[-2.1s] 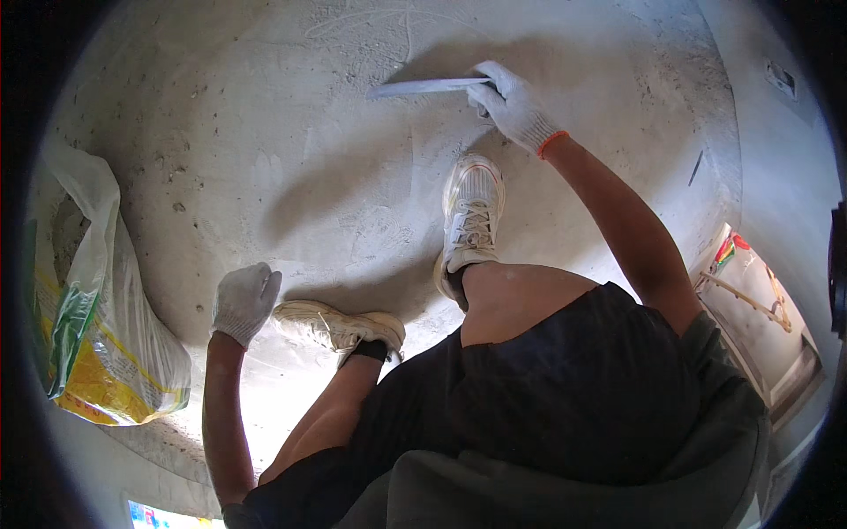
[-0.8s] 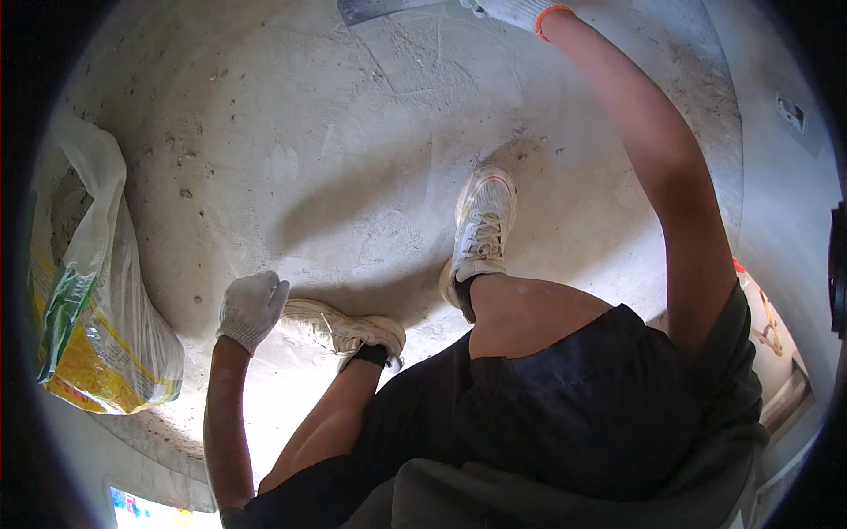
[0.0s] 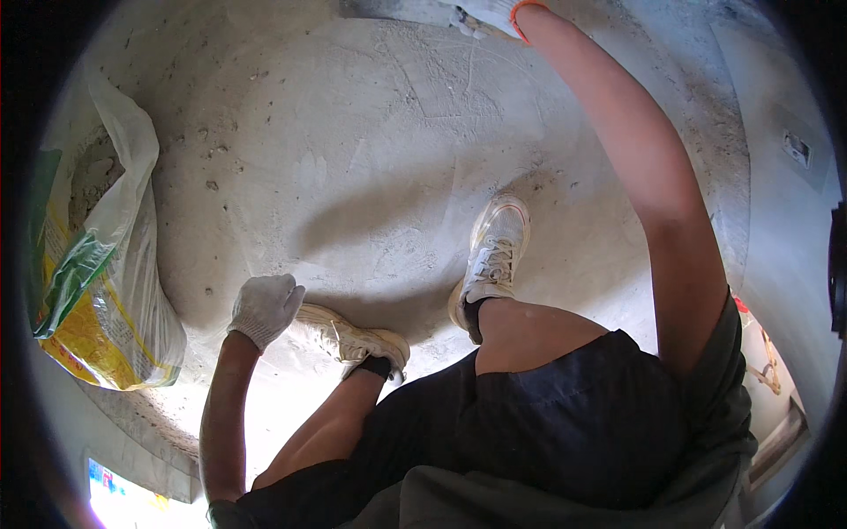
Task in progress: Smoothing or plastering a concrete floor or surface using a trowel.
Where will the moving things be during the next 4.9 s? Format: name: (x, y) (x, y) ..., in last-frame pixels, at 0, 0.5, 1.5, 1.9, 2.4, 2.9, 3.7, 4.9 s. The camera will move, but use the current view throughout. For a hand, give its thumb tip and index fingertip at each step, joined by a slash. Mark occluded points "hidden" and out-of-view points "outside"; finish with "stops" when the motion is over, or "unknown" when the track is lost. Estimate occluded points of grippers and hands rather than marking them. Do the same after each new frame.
metal trowel with wooden handle: (404, 9) (438, 33) (455, 82) (477, 61) (438, 72) (518, 44) (532, 46) (447, 135)
right hand: outside/(441, 9) (472, 31)/(481, 42) (484, 99)/(495, 108) (509, 75)/(520, 78) (474, 92)/(483, 86) (536, 61)/(547, 63) (543, 68)/(554, 74) (463, 134)/(487, 117)

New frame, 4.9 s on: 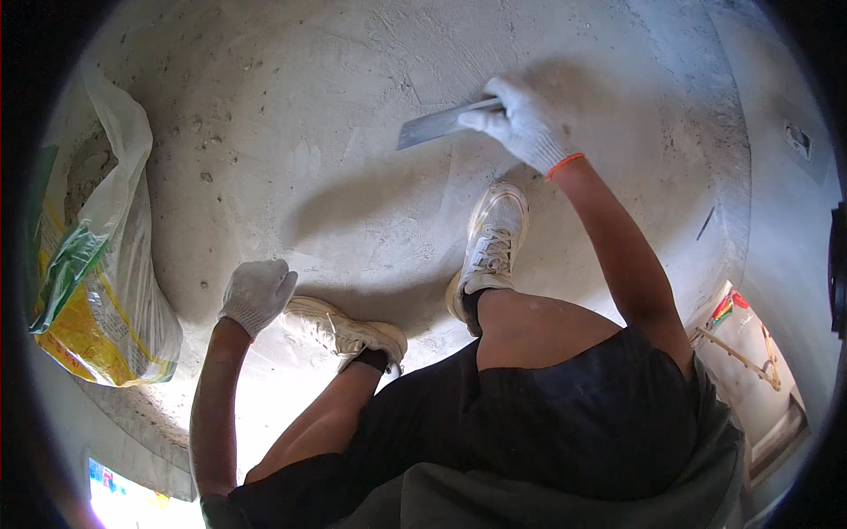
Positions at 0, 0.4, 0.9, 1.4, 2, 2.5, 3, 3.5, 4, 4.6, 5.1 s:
metal trowel with wooden handle: (443, 123) (509, 70) (505, 68) (510, 77) (516, 46) (494, 39) (466, 45) (471, 15) (402, 15) (508, 3) outside
right hand: (459, 122)/(484, 106) (533, 68)/(552, 64) (529, 68)/(551, 58) (528, 79)/(546, 68) (537, 47)/(558, 38) (520, 37)/(535, 29) (490, 40)/(513, 32) outside outside outside/(531, 6) outside

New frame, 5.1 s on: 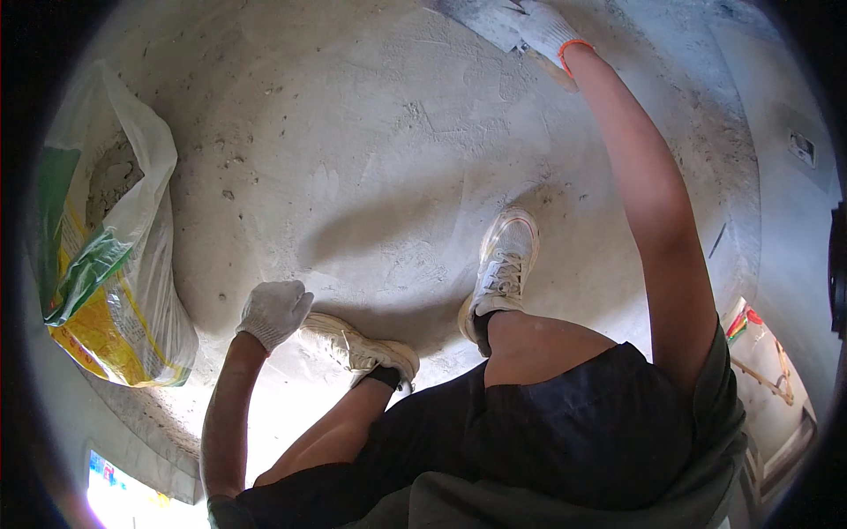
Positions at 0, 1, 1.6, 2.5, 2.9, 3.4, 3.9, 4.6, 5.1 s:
metal trowel with wooden handle: (482, 19) (470, 52) (470, 56) (494, 78) (522, 58) (551, 64) (507, 45) (470, 91) (472, 62)
right hand: (500, 13)/(512, 20) (493, 49)/(505, 44) (494, 46)/(510, 45) (512, 74)/(522, 92) (542, 57)/(554, 70) (568, 64)/(567, 84) (525, 44)/(539, 62) (490, 121)/(503, 85) (503, 107)/(507, 50)

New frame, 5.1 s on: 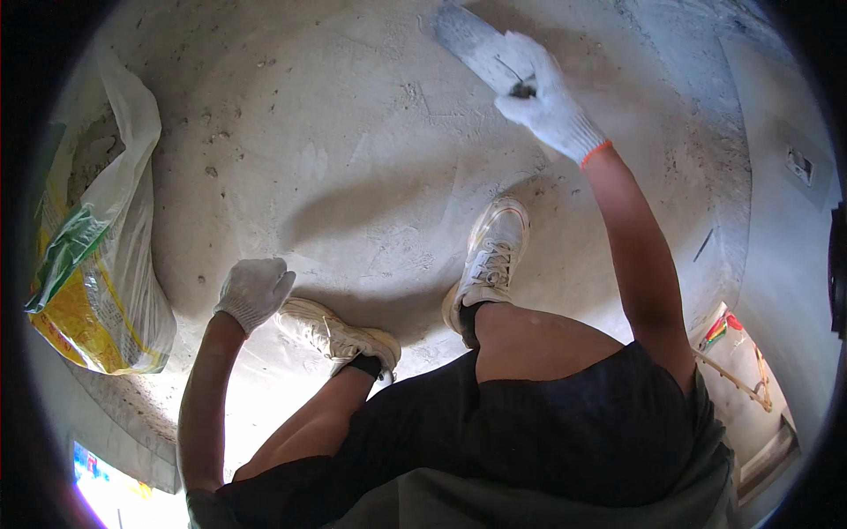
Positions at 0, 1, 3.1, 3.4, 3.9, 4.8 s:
metal trowel with wooden handle: (476, 46) (512, 26) (547, 89) (542, 75) (572, 81) (453, 58)
left hand: (290, 276)/(275, 280) (303, 262)/(286, 269) (305, 283)/(289, 287) stops
right hand: (503, 94)/(514, 38) (529, 65)/(538, 14) (568, 137)/(584, 86) (556, 127)/(572, 78) (585, 133)/(601, 89) (477, 105)/(464, 52)

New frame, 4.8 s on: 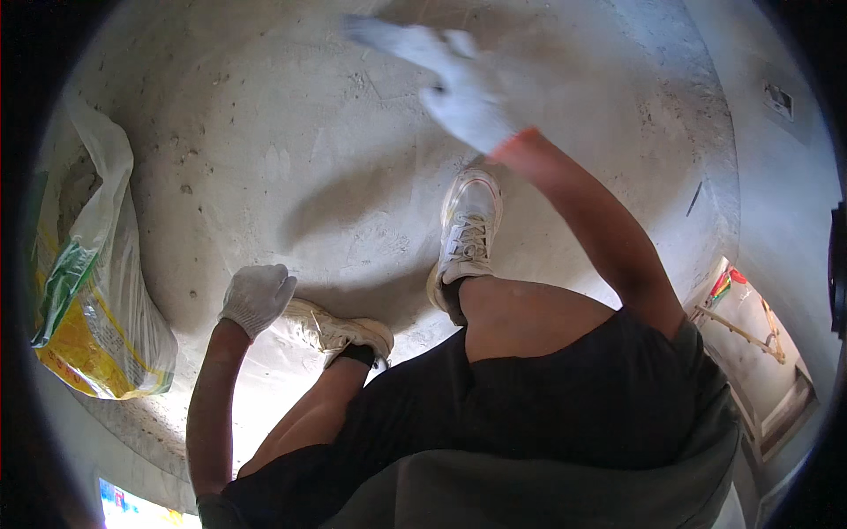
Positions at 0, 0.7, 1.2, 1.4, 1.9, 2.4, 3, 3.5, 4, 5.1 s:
metal trowel with wooden handle: (394, 40) (468, 57) (457, 75) (370, 68) (554, 96) (605, 31) (523, 9) (478, 1) (479, 3) (478, 32)
left hand: (291, 279)/(275, 284) (287, 272)/(273, 277) (288, 287)/(275, 293) (295, 278)/(279, 283) (286, 282)/(272, 288) (278, 280)/(265, 287) (273, 273)/(259, 280) (282, 274)/(267, 281) stops
right hand: (426, 81)/(403, 32) (499, 107)/(505, 57) (486, 125)/(493, 70) (409, 118)/(401, 62) (567, 144)/(581, 106) (595, 65)/(612, 55) (547, 21)/(545, 20) (502, 4)/(501, 3) outside/(498, 1) (511, 40)/(510, 32)

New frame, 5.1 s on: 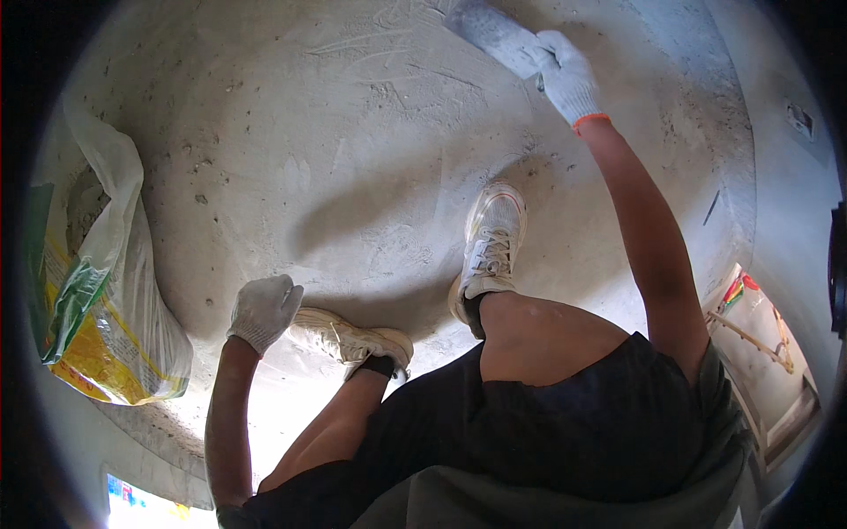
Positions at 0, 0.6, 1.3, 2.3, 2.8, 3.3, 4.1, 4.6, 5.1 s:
metal trowel with wooden handle: (496, 37) (429, 17) (396, 47) (456, 19) (400, 12) (522, 44) (461, 28) outside hidden
right hand: (530, 46)/(529, 38) (468, 17)/(473, 19) (439, 35)/(440, 29) (486, 26)/(489, 23) (430, 9)/(434, 4) (540, 61)/(543, 60) (494, 31)/(498, 27) outside outside

